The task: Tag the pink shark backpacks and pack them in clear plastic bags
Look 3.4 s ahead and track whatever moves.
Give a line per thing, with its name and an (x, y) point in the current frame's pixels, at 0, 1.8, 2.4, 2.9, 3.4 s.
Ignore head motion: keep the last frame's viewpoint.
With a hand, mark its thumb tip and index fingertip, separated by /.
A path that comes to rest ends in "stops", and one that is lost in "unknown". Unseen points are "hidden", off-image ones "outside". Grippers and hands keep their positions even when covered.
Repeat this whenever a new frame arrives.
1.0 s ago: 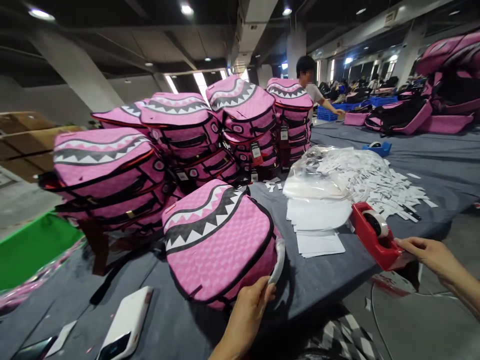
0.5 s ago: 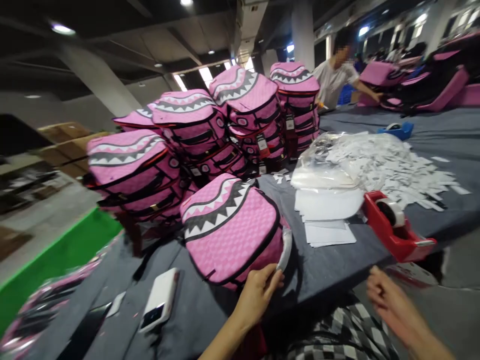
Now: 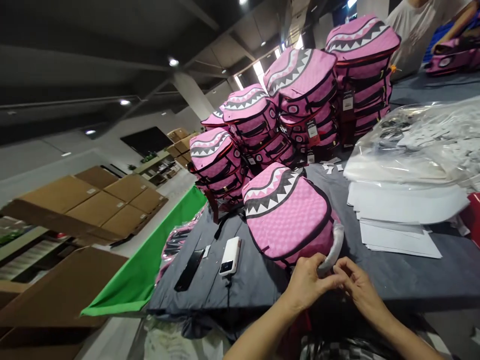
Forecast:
pink shark backpack: (289, 217) (292, 217) (291, 223) (280, 224) (281, 217)
left hand: (345, 278)/(330, 275) (264, 225)/(247, 220) unknown
right hand: (334, 266)/(336, 277) (334, 237)/(338, 237) (250, 274)/(232, 250) (369, 241)/(377, 241) (382, 226)/(389, 230)

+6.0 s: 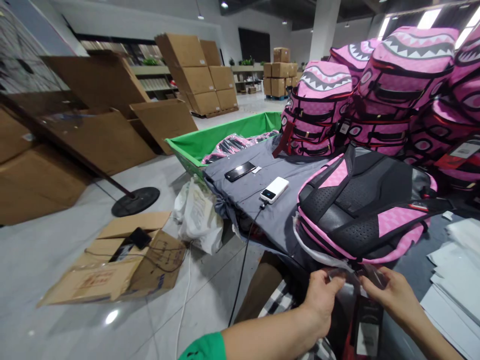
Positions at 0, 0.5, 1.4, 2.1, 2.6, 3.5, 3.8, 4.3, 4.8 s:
white foam wrapping sheet: (359, 276) (348, 272) (358, 276) (348, 274) (351, 274) (407, 355) (409, 359) (407, 355) (356, 277)
right hand: (358, 275)/(364, 286) (369, 275)/(364, 272) (358, 284)/(360, 274) (355, 282)/(351, 278) (359, 273)/(359, 279) unknown

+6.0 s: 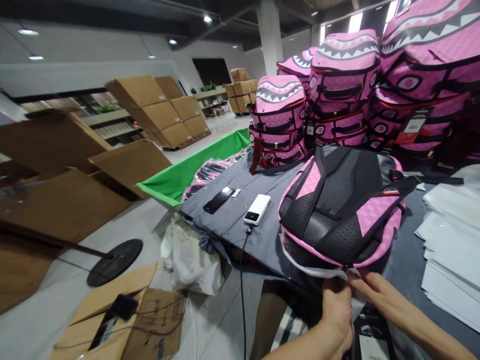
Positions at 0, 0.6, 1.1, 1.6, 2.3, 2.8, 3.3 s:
pink shark backpack: (343, 208) (343, 208) (343, 208) (343, 208) (348, 216) (364, 230) (350, 209)
white foam wrapping sheet: (349, 274) (331, 276) (327, 272) (341, 275) (343, 294) hidden hidden
left hand: (354, 273)/(344, 268) (328, 274)/(321, 265) (315, 290)/(328, 279) (331, 280)/(336, 271) (342, 296)/(329, 306) (334, 219)/(326, 224) (299, 155)/(295, 152)
right hand: (348, 275)/(350, 288) (350, 281)/(347, 275) (339, 266)/(347, 276) (354, 298)/(339, 281) (372, 298)/(349, 295) (378, 261)/(373, 248) unknown

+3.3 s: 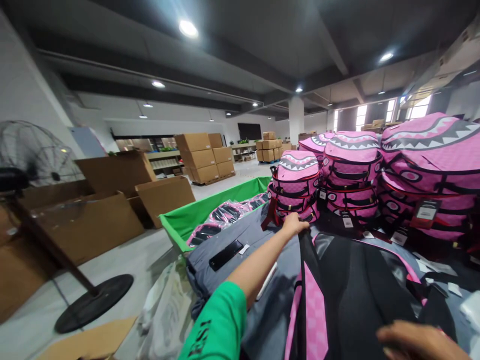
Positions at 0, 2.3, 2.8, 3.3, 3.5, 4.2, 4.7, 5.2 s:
pink shark backpack: (364, 305) (368, 310) (355, 293) (369, 359) outside (362, 332) (363, 311) (356, 292)

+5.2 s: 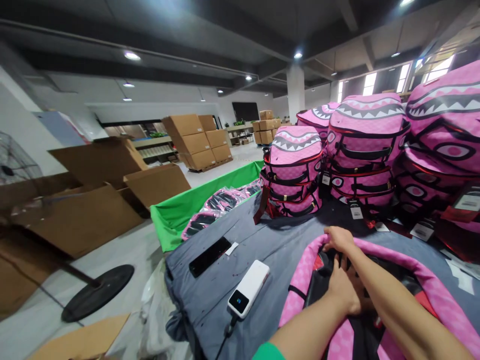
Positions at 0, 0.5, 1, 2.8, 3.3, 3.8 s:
pink shark backpack: (371, 310) outside outside outside (364, 346) (370, 351)
left hand: (379, 298)/(376, 266) (357, 256)/(362, 247) outside (394, 354)/(387, 307) (390, 349)/(387, 306) (397, 353)/(389, 307)
right hand: (320, 241)/(325, 237) (366, 311)/(363, 286) (372, 304)/(363, 282) outside outside unknown

